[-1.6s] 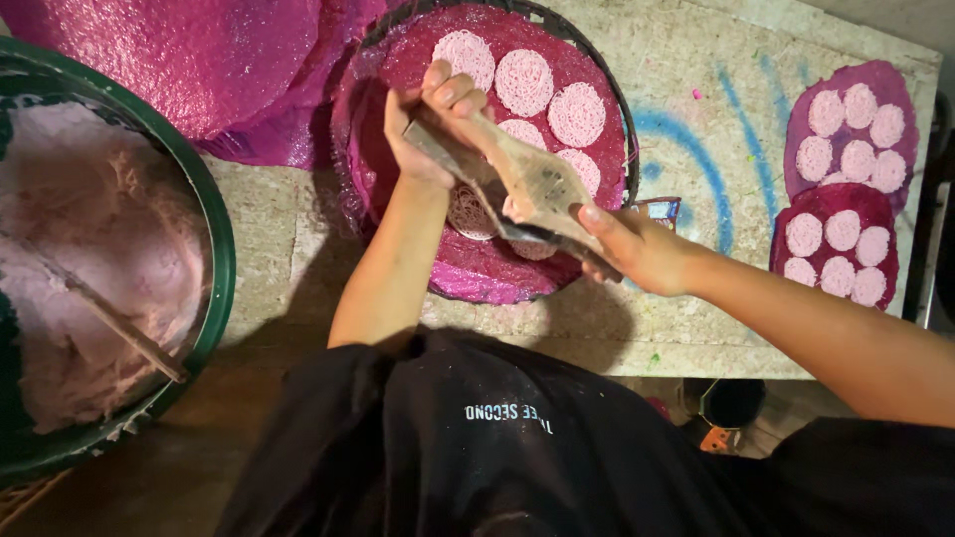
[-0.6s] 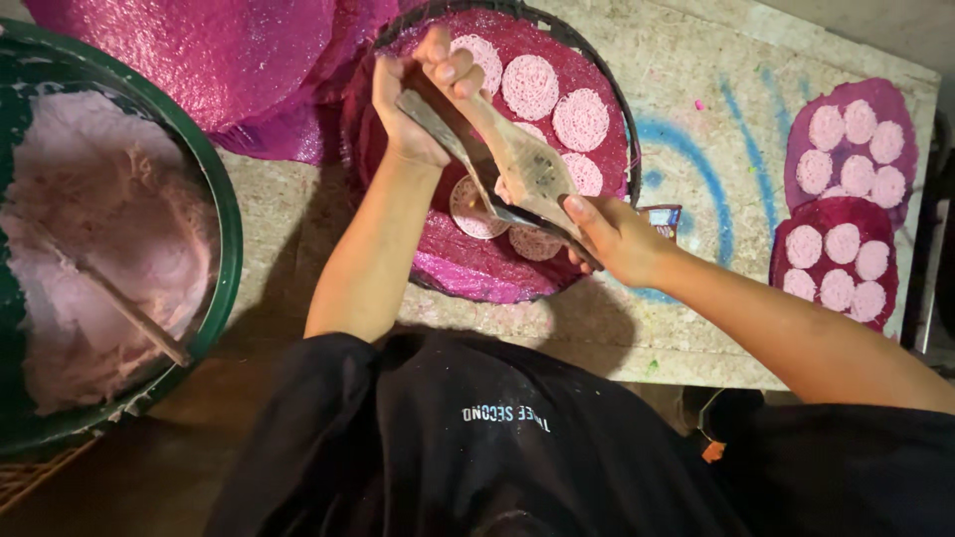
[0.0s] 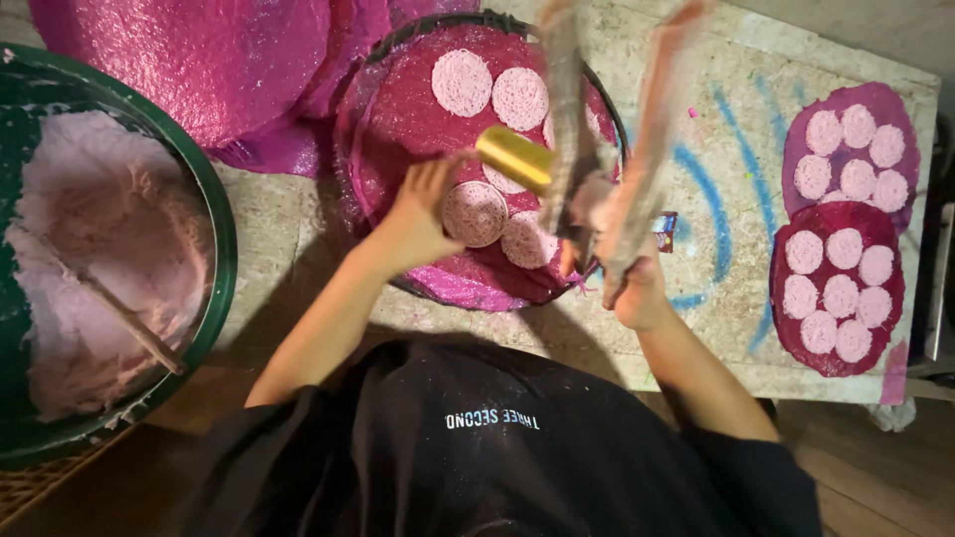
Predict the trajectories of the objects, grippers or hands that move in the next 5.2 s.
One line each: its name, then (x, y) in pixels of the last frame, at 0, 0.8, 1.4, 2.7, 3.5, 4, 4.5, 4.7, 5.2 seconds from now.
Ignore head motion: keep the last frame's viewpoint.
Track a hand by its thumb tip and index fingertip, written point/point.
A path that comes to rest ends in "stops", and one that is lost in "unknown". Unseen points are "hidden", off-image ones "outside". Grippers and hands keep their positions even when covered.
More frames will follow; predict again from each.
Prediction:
wooden dough press with brass barrel: (597, 186) (687, 202) (488, 127) (485, 114) (550, 71) (666, 156) (714, 194) (711, 200) (526, 294)
white ring mold: (475, 213) (450, 133) (458, 149) (458, 149) (458, 149) (457, 143) (424, 145) (407, 178) (372, 150)
left hand: (470, 241)/(474, 153) (466, 161)/(428, 66) (322, 23)/(373, 45) (362, 6)/(391, 32) (413, 127)/(414, 104) (467, 167)/(430, 84) (450, 179)/(400, 86) (429, 208)/(386, 112) (474, 315)/(488, 254)
right hand: (657, 268)/(580, 218) (717, 275)/(643, 207) (534, 133)/(540, 177) (532, 117)/(543, 151) (591, 115)/(574, 153) (680, 215)/(619, 213) (718, 253)/(657, 241) (716, 257)/(657, 242) (564, 362)/(564, 291)

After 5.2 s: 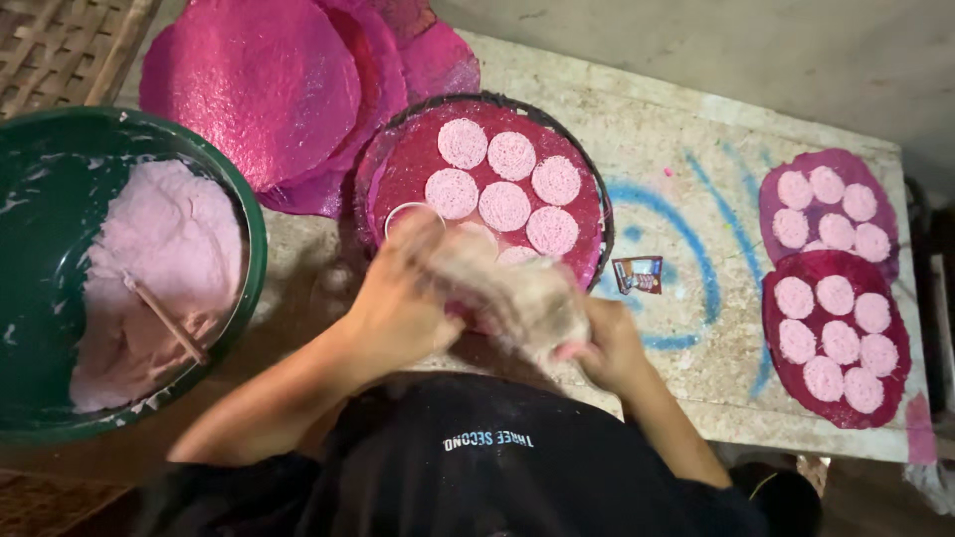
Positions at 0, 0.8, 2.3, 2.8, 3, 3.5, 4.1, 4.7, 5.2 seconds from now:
wooden dough press with brass barrel: (522, 298) (245, 444) outside outside (31, 288) outside outside outside (139, 308)
wooden spatula: (164, 316) (164, 316) (150, 307) (118, 240) (121, 250) (130, 250) (102, 283) (131, 273) (139, 292)
left hand: (478, 318)/(488, 259) (197, 425)/(209, 403) outside (26, 317)/outside (106, 296)/(81, 263) (61, 276)/outside outside outside (191, 354)/(229, 296)
right hand: (558, 357)/(558, 303) (357, 473)/(372, 419) (158, 313)/(131, 318) (111, 232)/(103, 221) (70, 293)/(57, 280) (63, 296)/(31, 279) (128, 309)/(66, 277) (156, 299)/(111, 266) (141, 216)/(100, 15)

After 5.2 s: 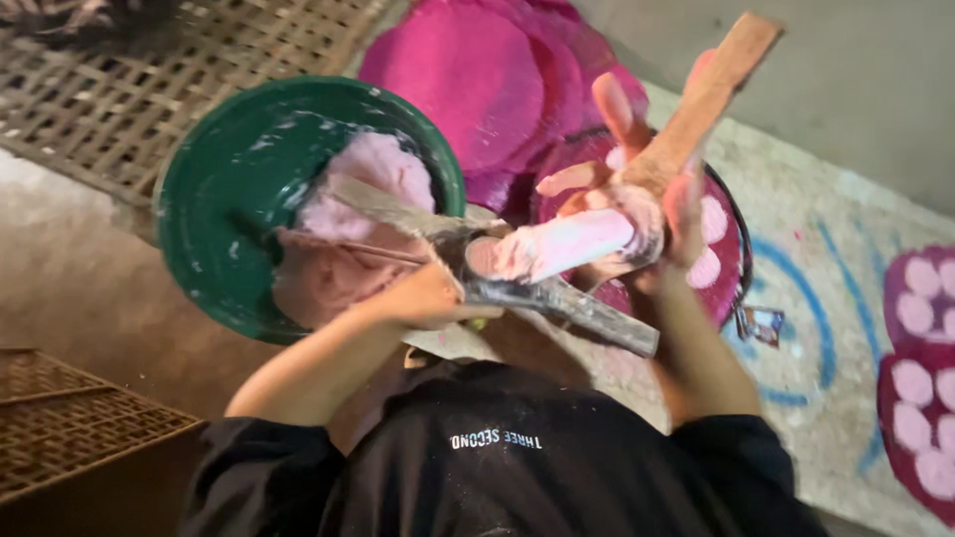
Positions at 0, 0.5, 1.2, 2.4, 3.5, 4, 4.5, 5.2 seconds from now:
wooden dough press with brass barrel: (522, 261) (640, 315) (682, 233) (638, 228) (746, 236) (811, 273) (556, 138) (493, 148)
white ring mold: (583, 234) (583, 234) (583, 234) (583, 234) (591, 253) (597, 244) (522, 345) (522, 323)
left hand: (496, 312)/(526, 274) (617, 359)/(627, 342) (566, 161)/(606, 165) (539, 161)/(559, 174) (591, 289)/(584, 215) (597, 277)/(589, 211) (532, 376)/(517, 314) (572, 246)/(575, 224)
right hand: (699, 185)/(648, 68) (648, 341)/(661, 282) (715, 257)/(676, 301) (666, 254)/(657, 294) (768, 313)/(714, 303) (820, 348)/(756, 324) (548, 199)/(568, 183) (741, 272)/(747, 272)

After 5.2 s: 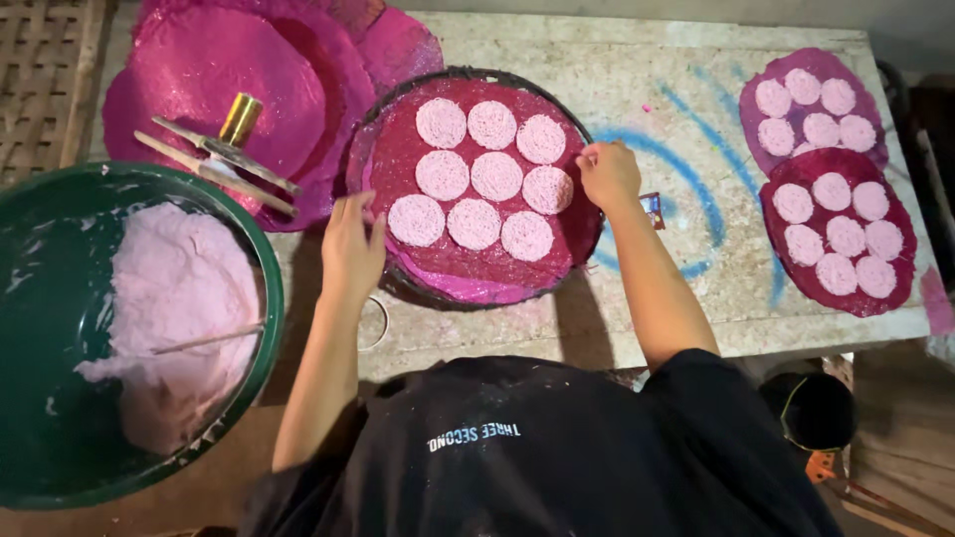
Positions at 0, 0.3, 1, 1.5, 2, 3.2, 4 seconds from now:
dark red mat with dough rounds: (485, 179) (492, 182) (486, 173) (492, 184) (496, 175) (770, 108) (747, 109)
left hand: (379, 220)/(370, 195) (395, 194)/(376, 165) (387, 176)/(373, 145) (385, 191)/(388, 163) (398, 182)/(400, 155) (684, 90)/(693, 70) (366, 293)/(344, 277)
right hand: (576, 159)/(581, 157) (579, 169)/(592, 163) (568, 148)/(580, 146) (583, 151)/(590, 140) (593, 146)/(593, 135) (887, 87)/(903, 76) (573, 216)/(564, 193)

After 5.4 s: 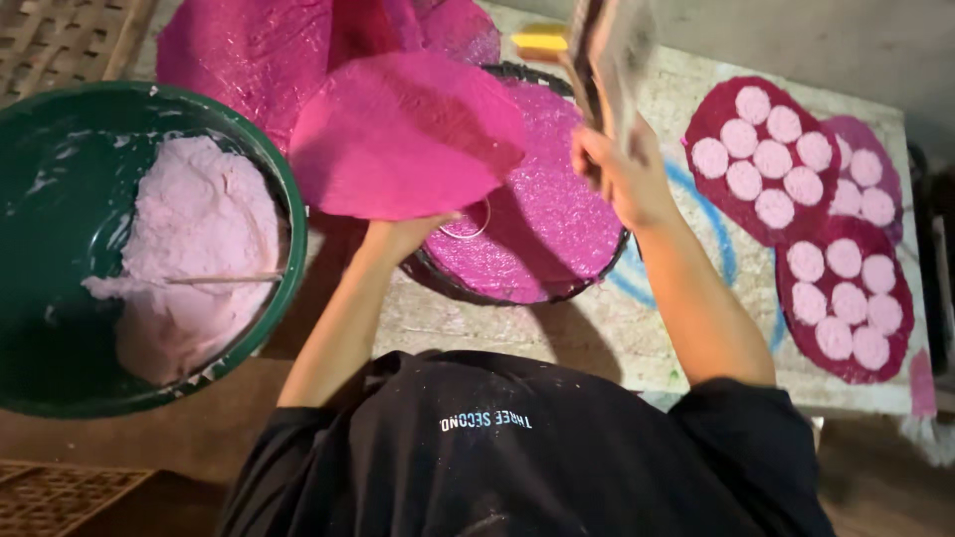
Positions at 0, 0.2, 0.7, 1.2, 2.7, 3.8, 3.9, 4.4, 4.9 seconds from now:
wooden dough press with brass barrel: (604, 52) (639, 126) (549, 200) (504, 440) (134, 433) (104, 368) (98, 359) (40, 334) (256, 251)
wooden spatula: (197, 279) (197, 279) (197, 279) (197, 279) (197, 279) (109, 327) (131, 331) (232, 356) (270, 240)
round bright pink mat: (406, 134) (390, 119) (286, 32) stops
left hand: (453, 208)/(439, 183) (385, 161)/(396, 159) (499, 235)/(510, 121) (553, 369)/(564, 373) (137, 457)/(172, 438) (49, 381)/(93, 349) (48, 375)/(88, 345) outside (253, 280)/(225, 247)
right hand: (586, 138)/(582, 131) (624, 207)/(625, 191) (597, 273)/(583, 258) (665, 501)/(627, 438) (356, 389)/(361, 445) (164, 308)/(167, 301) (186, 305)/(178, 303) (308, 327)/(261, 332) (335, 222)/(308, 214)

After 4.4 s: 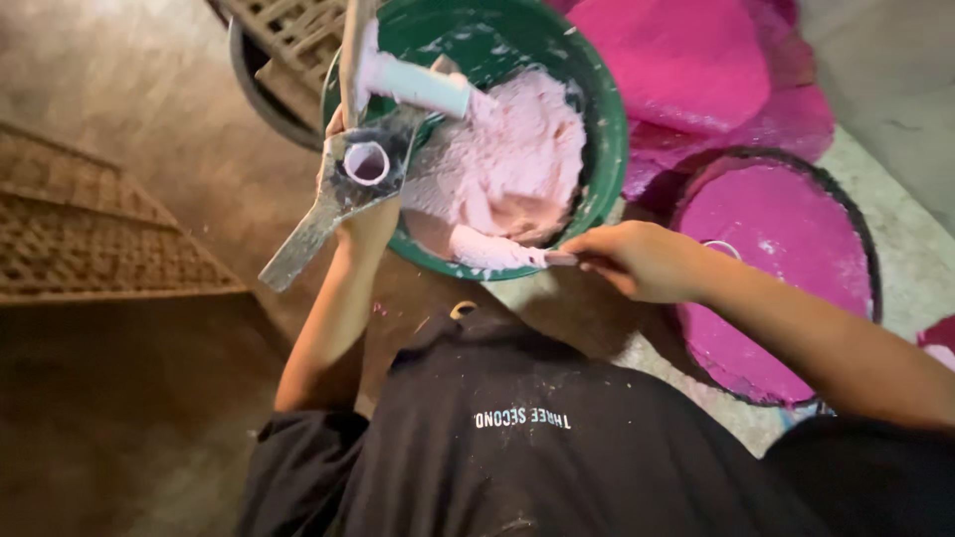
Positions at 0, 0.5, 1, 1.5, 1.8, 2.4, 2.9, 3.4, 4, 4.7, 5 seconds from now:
wooden dough press with brass barrel: (366, 154) (568, 199) (564, 205) (584, 187) (544, 180) (530, 131) (548, 125) (492, 81) (628, 220) (753, 383) (769, 402)
wooden spatula: (530, 257) (663, 194) (697, 233) (709, 223) (664, 206) (661, 161) (630, 156) (608, 145) (637, 168) (679, 200) (679, 200)
left hand: (389, 151)/(386, 132) (583, 214)/(584, 178) (582, 215)/(583, 190) (606, 212)/(620, 162) (576, 192)/(586, 126) (579, 146)/(565, 95) (576, 129)/(555, 57) (520, 111)/(487, 39) (611, 274)/(647, 233) (697, 404)/(712, 376) (754, 440)/(758, 434)
right hand: (594, 274)/(559, 254) (718, 213)/(696, 194) (784, 274)/(788, 257) (680, 234)/(686, 224) (800, 274)/(792, 254) (757, 233)/(750, 206) (659, 216)/(653, 168) (626, 211)/(622, 171) (769, 209)/(728, 109) (857, 479)/outside (816, 461)/(866, 417)

